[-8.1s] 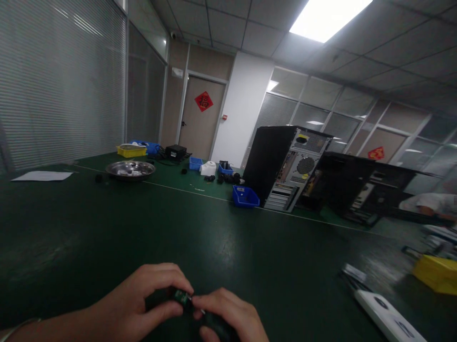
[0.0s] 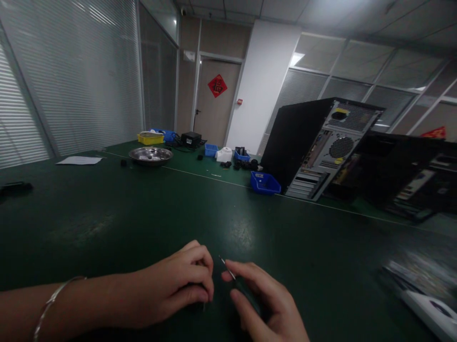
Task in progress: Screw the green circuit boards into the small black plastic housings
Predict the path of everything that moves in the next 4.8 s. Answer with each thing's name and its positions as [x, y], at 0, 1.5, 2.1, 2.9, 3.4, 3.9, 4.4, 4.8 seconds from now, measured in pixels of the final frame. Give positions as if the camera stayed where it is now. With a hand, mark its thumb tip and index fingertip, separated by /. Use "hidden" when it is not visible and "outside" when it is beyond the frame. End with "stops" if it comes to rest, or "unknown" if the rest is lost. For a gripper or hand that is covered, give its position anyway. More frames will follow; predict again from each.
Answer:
small black housing with green circuit board: hidden [200, 294] [210, 293] [214, 308] [219, 297] [217, 293] [216, 293] [215, 289]
green-handled screwdriver: [242, 288] [230, 309] [244, 298] [246, 301] [248, 305] [249, 301] [243, 298] [241, 296]
left hand: [205, 295]/[215, 305] [198, 316]/[215, 287] [208, 336]/[226, 290] outside/[230, 303] [213, 328]/[225, 282] outside/[224, 285] [219, 338]/[227, 286] [221, 325]/[229, 290]
right hand: [233, 292]/[224, 267] [224, 326]/[216, 306] [234, 305]/[227, 301] [230, 305]/[229, 302] [235, 310]/[230, 305] [233, 305]/[228, 299] [231, 304]/[227, 296] [230, 306]/[227, 294]

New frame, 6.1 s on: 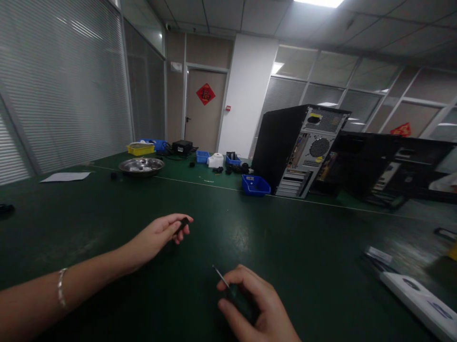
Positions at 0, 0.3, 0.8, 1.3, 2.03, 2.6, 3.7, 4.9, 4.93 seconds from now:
small black housing with green circuit board: [183, 225] [196, 253] [200, 274] [197, 270] [197, 273] [199, 264] [198, 269] [199, 275] [199, 275]
green-handled screwdriver: [236, 295] [236, 292] [228, 289] [227, 291] [227, 295] [229, 294] [230, 294] [228, 297] [228, 297]
left hand: [184, 222]/[193, 220] [198, 258]/[210, 257] [203, 282]/[216, 272] [200, 282]/[212, 268] [201, 284]/[213, 275] [202, 278]/[212, 260] [200, 282]/[210, 264] [201, 283]/[211, 271] [201, 283]/[210, 270]
right hand: [226, 306]/[218, 293] [224, 297]/[218, 289] [222, 298]/[213, 274] [221, 298]/[205, 280] [221, 302]/[204, 285] [223, 303]/[209, 279] [222, 300]/[209, 284] [221, 305]/[205, 291] [221, 305]/[205, 291]

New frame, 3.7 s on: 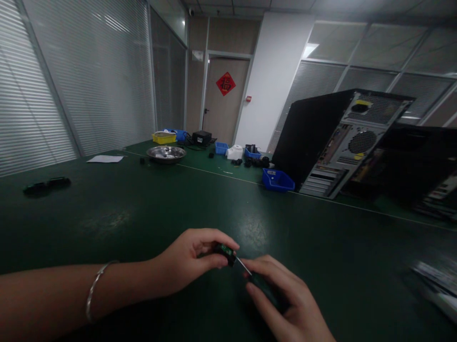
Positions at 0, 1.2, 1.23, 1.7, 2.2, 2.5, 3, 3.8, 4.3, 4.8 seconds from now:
small black housing with green circuit board: [226, 254] [229, 259] [229, 259] [229, 258] [230, 260] [220, 281] [219, 309] [226, 297] [237, 283] [238, 285]
green-handled screwdriver: [259, 282] [258, 285] [258, 285] [258, 284] [260, 285] [264, 274] [262, 276] [255, 296] [273, 289] [270, 293]
left hand: [228, 266]/[238, 251] [231, 267]/[240, 257] [231, 267]/[240, 257] [230, 265]/[241, 255] [232, 265]/[241, 256] [233, 272]/[237, 287] [232, 307]/[239, 317] outside/[237, 294] [242, 328]/[242, 277] [244, 330]/[239, 282]
right hand: [250, 286]/[238, 269] [250, 291]/[235, 275] [250, 291]/[235, 275] [249, 289]/[236, 274] [250, 288]/[237, 270] [255, 280]/[245, 260] [253, 280]/[244, 262] [244, 314]/[241, 297] [244, 294]/[250, 281] [245, 299]/[246, 288]

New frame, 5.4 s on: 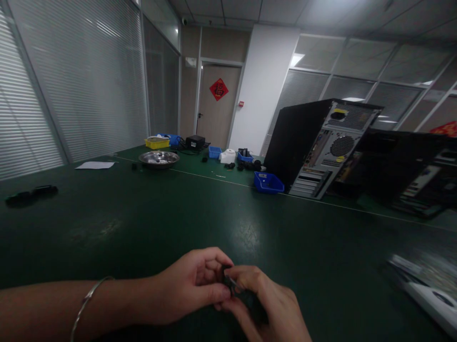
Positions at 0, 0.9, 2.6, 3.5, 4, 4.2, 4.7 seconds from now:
small black housing with green circuit board: [226, 278] [188, 197] [212, 253] [217, 255] [219, 288] [218, 295] [217, 316]
green-handled screwdriver: [250, 301] [263, 286] [248, 283] [249, 269] [256, 269] [259, 270] [268, 270]
left hand: [235, 301]/[237, 279] [191, 197]/[195, 197] [215, 263]/[223, 257] [219, 275]/[224, 261] [221, 311]/[231, 296] unknown
right hand: [227, 302]/[231, 294] [242, 286]/[241, 278] [234, 284]/[230, 280] [235, 282]/[236, 263] unknown

